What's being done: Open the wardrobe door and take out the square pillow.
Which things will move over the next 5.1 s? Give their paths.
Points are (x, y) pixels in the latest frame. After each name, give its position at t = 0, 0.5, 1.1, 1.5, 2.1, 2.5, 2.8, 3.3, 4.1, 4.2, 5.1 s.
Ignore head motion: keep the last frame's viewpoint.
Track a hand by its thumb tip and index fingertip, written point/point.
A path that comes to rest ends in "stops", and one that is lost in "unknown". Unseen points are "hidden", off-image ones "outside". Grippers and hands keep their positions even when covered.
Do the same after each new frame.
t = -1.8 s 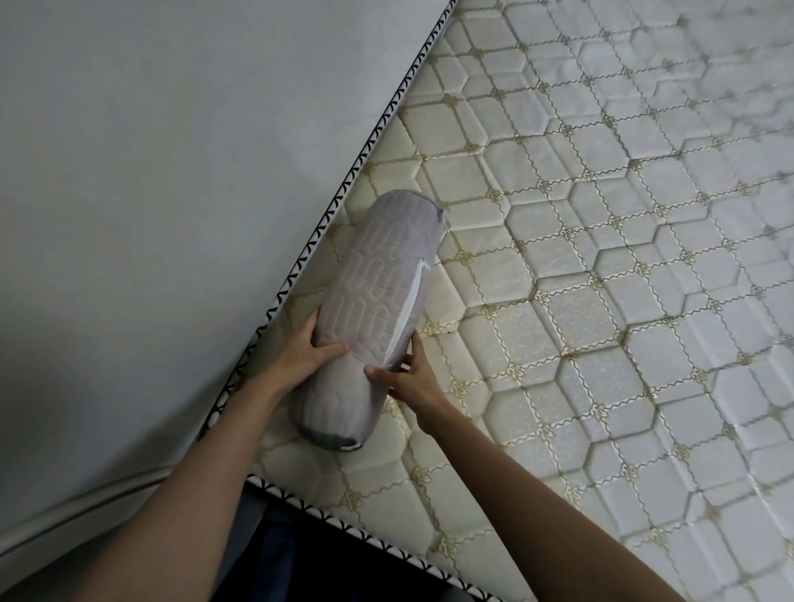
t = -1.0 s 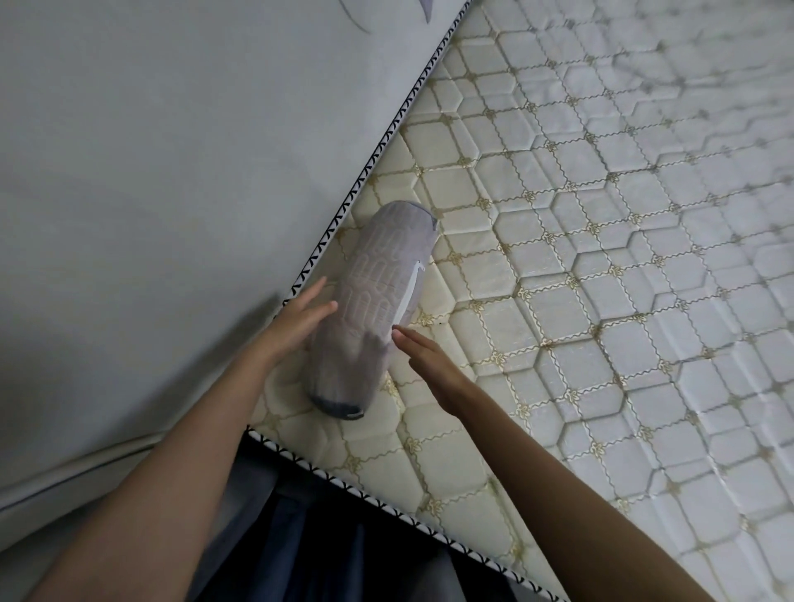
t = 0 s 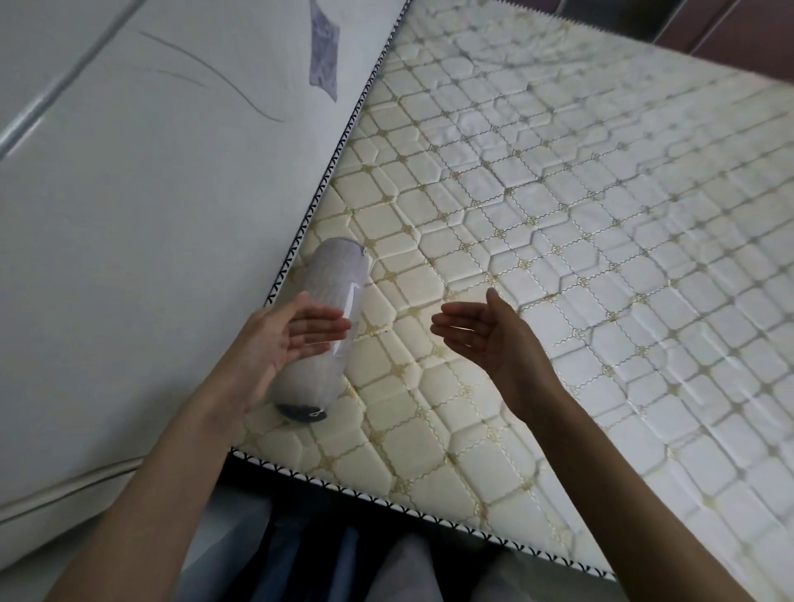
left hand: (305, 294)/(340, 318) (491, 330)/(523, 355) outside outside outside outside outside unknown
right hand: (484, 291)/(442, 310) (731, 373)/(658, 383) outside outside outside unknown

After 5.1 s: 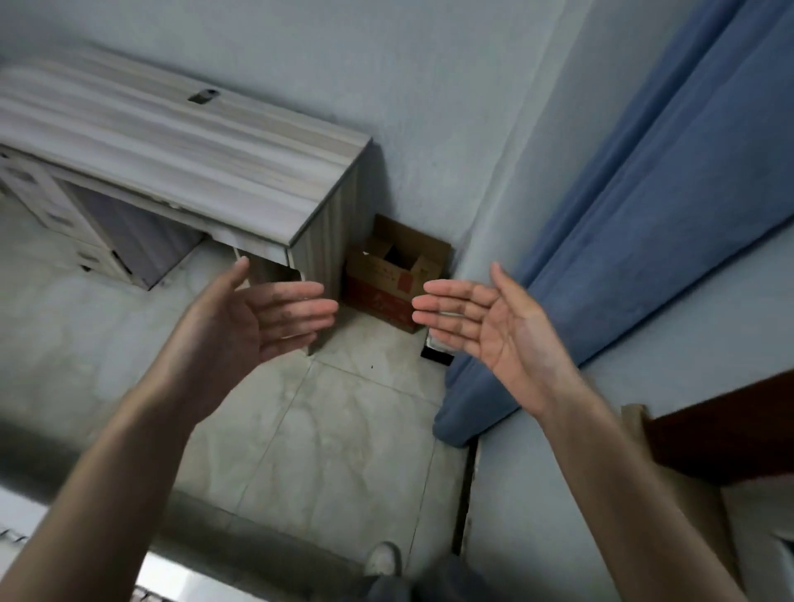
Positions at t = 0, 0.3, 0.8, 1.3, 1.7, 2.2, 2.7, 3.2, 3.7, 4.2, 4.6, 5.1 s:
left hand: (247, 260)/(320, 289) (142, 226)/(215, 239) outside/(8, 140) outside outside outside outside outside outside outside outside unknown
right hand: (482, 261)/(418, 286) (350, 180)/(300, 210) (125, 62)/(95, 97) outside outside outside outside outside outside outside outside outside

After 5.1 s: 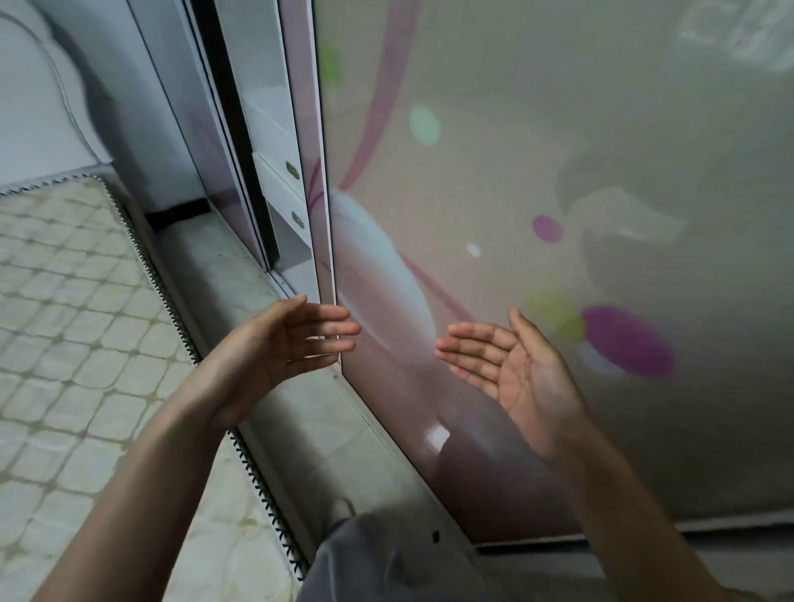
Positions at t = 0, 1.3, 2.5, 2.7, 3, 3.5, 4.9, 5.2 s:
pink sliding wardrobe door: (308, 143) (308, 143) (308, 143) (425, 71) (436, 66) (422, 66) outside outside
left hand: (309, 301)/(348, 319) (185, 62)/(217, 88) (260, 3)/(271, 12) (269, 11)/(276, 17) (272, 13)/(273, 16) (253, 8)/(255, 9) outside outside
right hand: (508, 309)/(450, 333) (293, 86)/(260, 88) (283, 52)/(273, 50) (278, 46)/(279, 57) (279, 53)/(274, 58) (260, 46)/(257, 50) (201, 11)/(191, 1) (195, 1)/outside

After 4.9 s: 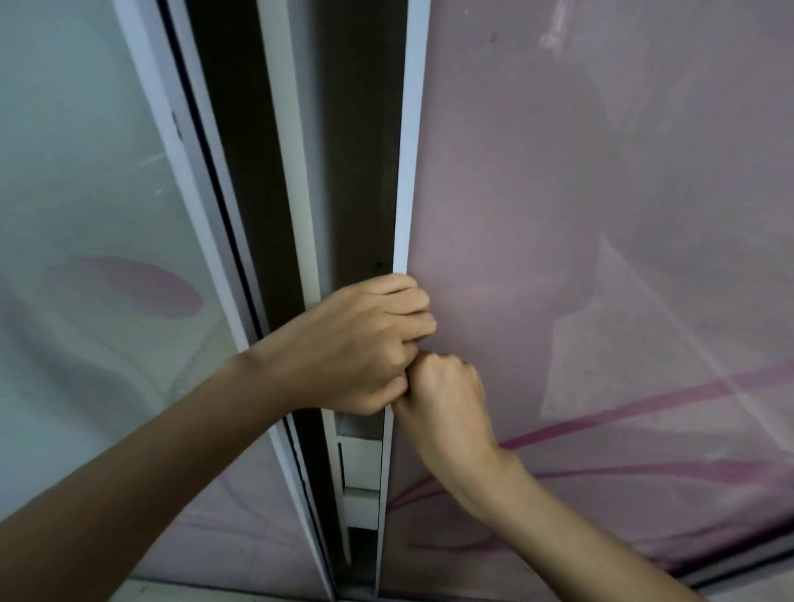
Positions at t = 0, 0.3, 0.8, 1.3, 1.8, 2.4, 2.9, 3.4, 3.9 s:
pink sliding wardrobe door: (602, 273) (568, 278) (557, 257) stops
beige sliding wardrobe door with colored dots: (763, 588) (763, 588) (763, 588) (763, 588) (763, 588) outside outside outside (771, 369)
left hand: (414, 360)/(388, 355) (390, 361)/(366, 355) (540, 368)/(506, 361) outside outside outside outside (664, 419)/(638, 418) (565, 397)/(541, 409)
right hand: (406, 403)/(415, 407) (375, 389)/(378, 401) (475, 400)/(521, 436) outside outside outside outside (645, 443)/(642, 445) (536, 423)/(543, 434)

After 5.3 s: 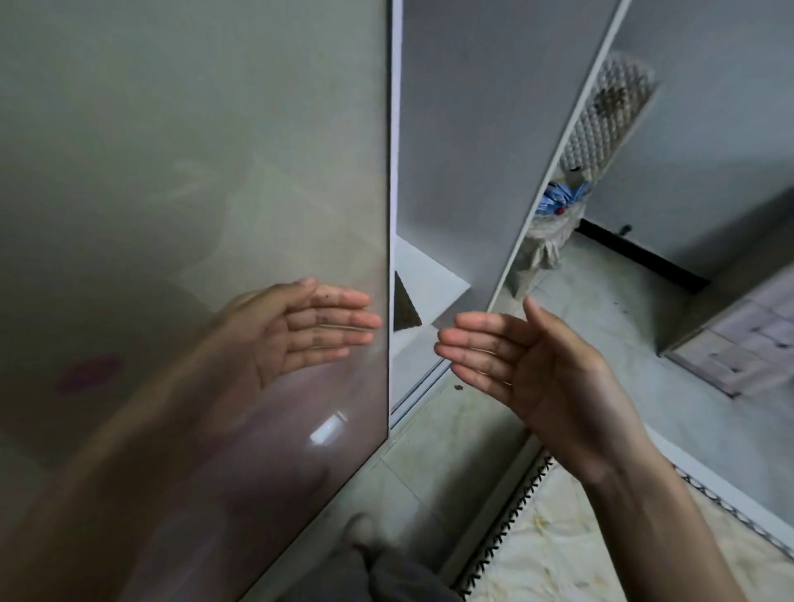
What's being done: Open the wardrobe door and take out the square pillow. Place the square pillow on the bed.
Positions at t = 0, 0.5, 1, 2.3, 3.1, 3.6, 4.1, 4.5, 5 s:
olive textured square pillow: (404, 305) (404, 305) (404, 305) (404, 305) (353, 286) (379, 275) (431, 207) (525, 112) (758, 50)
left hand: (327, 286)/(364, 315) (443, 225)/(476, 250) (477, 162)/(505, 186) (346, 243)/(361, 246) (327, 264)/(293, 282) (339, 268)/(338, 278) (394, 195)/(394, 209) (488, 118)/(497, 128) (700, 51)/(696, 56)
right hand: (522, 300)/(452, 322) (583, 217)/(526, 228) (585, 161)/(543, 178) (414, 235)/(405, 248) (364, 263)/(372, 268) (390, 258)/(390, 251) (460, 204)/(462, 194) (571, 162)/(574, 141) (791, 124)/outside

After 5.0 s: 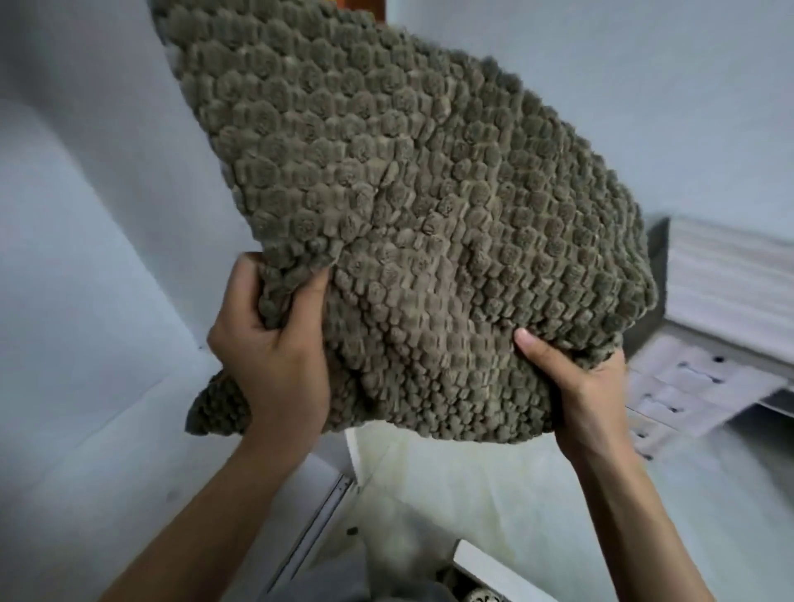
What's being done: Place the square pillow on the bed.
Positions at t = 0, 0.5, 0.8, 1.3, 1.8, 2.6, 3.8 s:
olive textured square pillow: (422, 242) (581, 247) (560, 184) (556, 169) (766, 167) outside outside
left hand: (313, 266)/(309, 274) (511, 179)/(504, 177) (507, 135)/(501, 135) (516, 127)/(511, 125) (717, 116)/(721, 110) outside outside
right hand: (517, 338)/(538, 293) (651, 300)/(686, 279) (617, 226)/(646, 211) (614, 195)/(633, 184) outside outside outside

